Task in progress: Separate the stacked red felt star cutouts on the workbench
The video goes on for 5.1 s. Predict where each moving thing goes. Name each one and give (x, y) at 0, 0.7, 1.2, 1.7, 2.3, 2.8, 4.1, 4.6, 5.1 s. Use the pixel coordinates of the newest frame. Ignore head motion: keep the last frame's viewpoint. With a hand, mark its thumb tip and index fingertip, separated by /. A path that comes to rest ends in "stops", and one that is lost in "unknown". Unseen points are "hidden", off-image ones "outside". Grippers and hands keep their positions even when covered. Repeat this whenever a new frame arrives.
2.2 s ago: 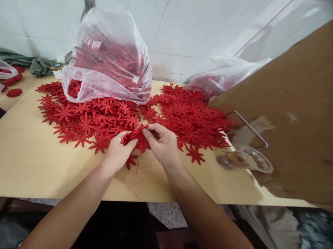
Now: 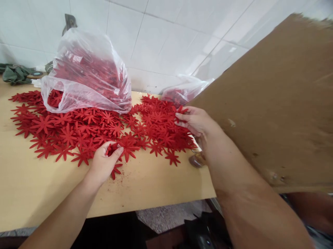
stack of red felt star cutouts: (125, 146) (126, 145) (126, 145) (125, 146) (164, 126) (167, 124) (165, 134) (161, 132) (154, 132)
left hand: (124, 147)/(120, 146) (124, 147)/(121, 147) (124, 147)/(121, 147) (123, 145)/(119, 145) (164, 126)/(158, 125) (171, 123)/(165, 123) (166, 137)/(159, 134) (166, 137)/(157, 136) (156, 135)/(148, 135)
right hand: (175, 115)/(181, 113) (179, 108)/(177, 108) (177, 107)/(175, 110) (171, 110)/(170, 114) (179, 116)/(176, 117) (174, 120)/(170, 111) (173, 131)/(172, 131) (168, 130)/(166, 134) (180, 122)/(178, 126)

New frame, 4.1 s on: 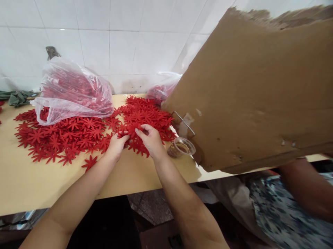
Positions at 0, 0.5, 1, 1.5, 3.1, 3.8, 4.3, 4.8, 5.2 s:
stack of red felt star cutouts: (131, 133) (127, 132) (124, 132) (129, 131) (127, 134) (125, 134) (125, 136) (126, 134) (127, 134)
left hand: (132, 135)/(129, 133) (130, 135)/(126, 135) (125, 134)/(120, 135) (131, 133)/(127, 133) (130, 134)/(125, 138) (129, 135)/(126, 136) (128, 135)/(126, 137) (126, 138)/(129, 135) (128, 133)/(131, 137)
right hand: (135, 130)/(137, 129) (131, 130)/(132, 133) (140, 121)/(142, 125) (139, 125)/(138, 128) (141, 124)/(141, 125) (138, 125)/(141, 123) (127, 137)/(128, 135) (150, 122)/(152, 116) (127, 137)/(129, 132)

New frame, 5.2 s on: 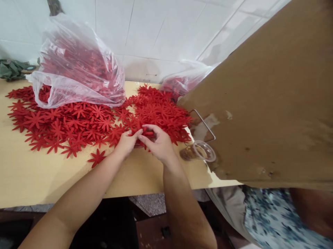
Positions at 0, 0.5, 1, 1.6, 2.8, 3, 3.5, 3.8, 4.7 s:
left hand: (144, 128)/(144, 133) (142, 130)/(145, 130) (146, 131)/(141, 128) (148, 133)/(143, 134) (149, 134)/(146, 131) (145, 133)/(143, 130) (142, 133)/(142, 131) (141, 132)/(140, 132) (141, 131)/(138, 133)
right hand: (142, 133)/(144, 126) (151, 127)/(153, 124) (145, 129)/(148, 127) (150, 125)/(151, 129) (154, 125)/(150, 134) (148, 127)/(146, 135) (163, 124)/(163, 130) (167, 124)/(164, 129) (147, 131)/(150, 129)

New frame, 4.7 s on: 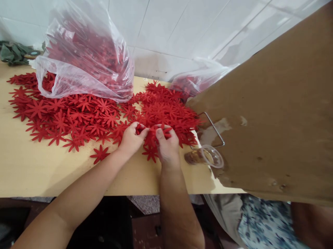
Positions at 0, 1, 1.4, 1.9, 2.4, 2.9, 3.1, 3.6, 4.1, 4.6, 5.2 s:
stack of red felt star cutouts: (148, 129) (141, 123) (153, 126) (156, 129) (149, 129) stops
left hand: (149, 129)/(144, 130) (142, 122)/(140, 126) (148, 129)/(150, 127) (155, 133)/(155, 129) (150, 130)/(148, 130) (151, 133)/(149, 130) (152, 132)/(150, 128) (160, 135)/(154, 132) (154, 132)/(150, 133) (157, 133)/(154, 131) (153, 130)/(148, 132)
right hand: (156, 129)/(158, 128) (172, 125)/(175, 127) (166, 128)/(171, 126) (166, 126)/(164, 131) (161, 126)/(158, 128) (153, 131)/(154, 129) (158, 127)/(157, 132) (155, 129)/(156, 133) (162, 124)/(162, 133) (155, 129)/(156, 132) (155, 126)/(157, 129)

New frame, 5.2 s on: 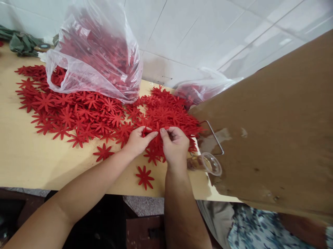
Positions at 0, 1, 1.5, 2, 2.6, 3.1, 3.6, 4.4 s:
red felt star cutout: (145, 178) (145, 178) (145, 178) (145, 178) (149, 169) (158, 144) (158, 140) hidden
left hand: (158, 133)/(152, 134) (153, 130)/(150, 131) (158, 128)/(152, 133) (157, 144)/(156, 132) (150, 129)/(153, 132) (157, 135)/(156, 128) (156, 131)/(157, 131) (162, 136)/(162, 131)
right hand: (161, 129)/(162, 132) (155, 132)/(156, 132) (154, 133)/(154, 133) (173, 129)/(181, 121) (147, 164)/(146, 166) (153, 143)/(158, 132) (149, 139)/(151, 134) (162, 133)/(159, 139)

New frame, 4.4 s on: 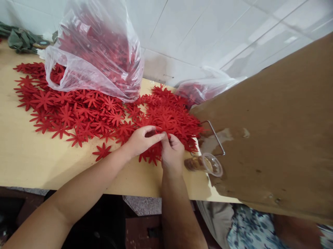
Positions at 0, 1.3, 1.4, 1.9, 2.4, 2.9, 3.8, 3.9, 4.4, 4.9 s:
left hand: (163, 136)/(163, 131) (155, 132)/(152, 134) (156, 131)/(152, 134) (154, 131)/(153, 132) (152, 130)/(151, 130) (156, 132)/(156, 131) (156, 136)/(157, 135) (155, 135)/(157, 134) (155, 136)/(157, 133) (164, 137)/(162, 136)
right hand: (162, 133)/(160, 139) (152, 138)/(154, 135) (153, 137)/(156, 135) (175, 123)/(172, 124) (161, 132)/(159, 128) (164, 130)/(164, 140) (184, 123)/(191, 119) (175, 129)/(172, 126) (159, 137)/(161, 135) (164, 135)/(163, 145)

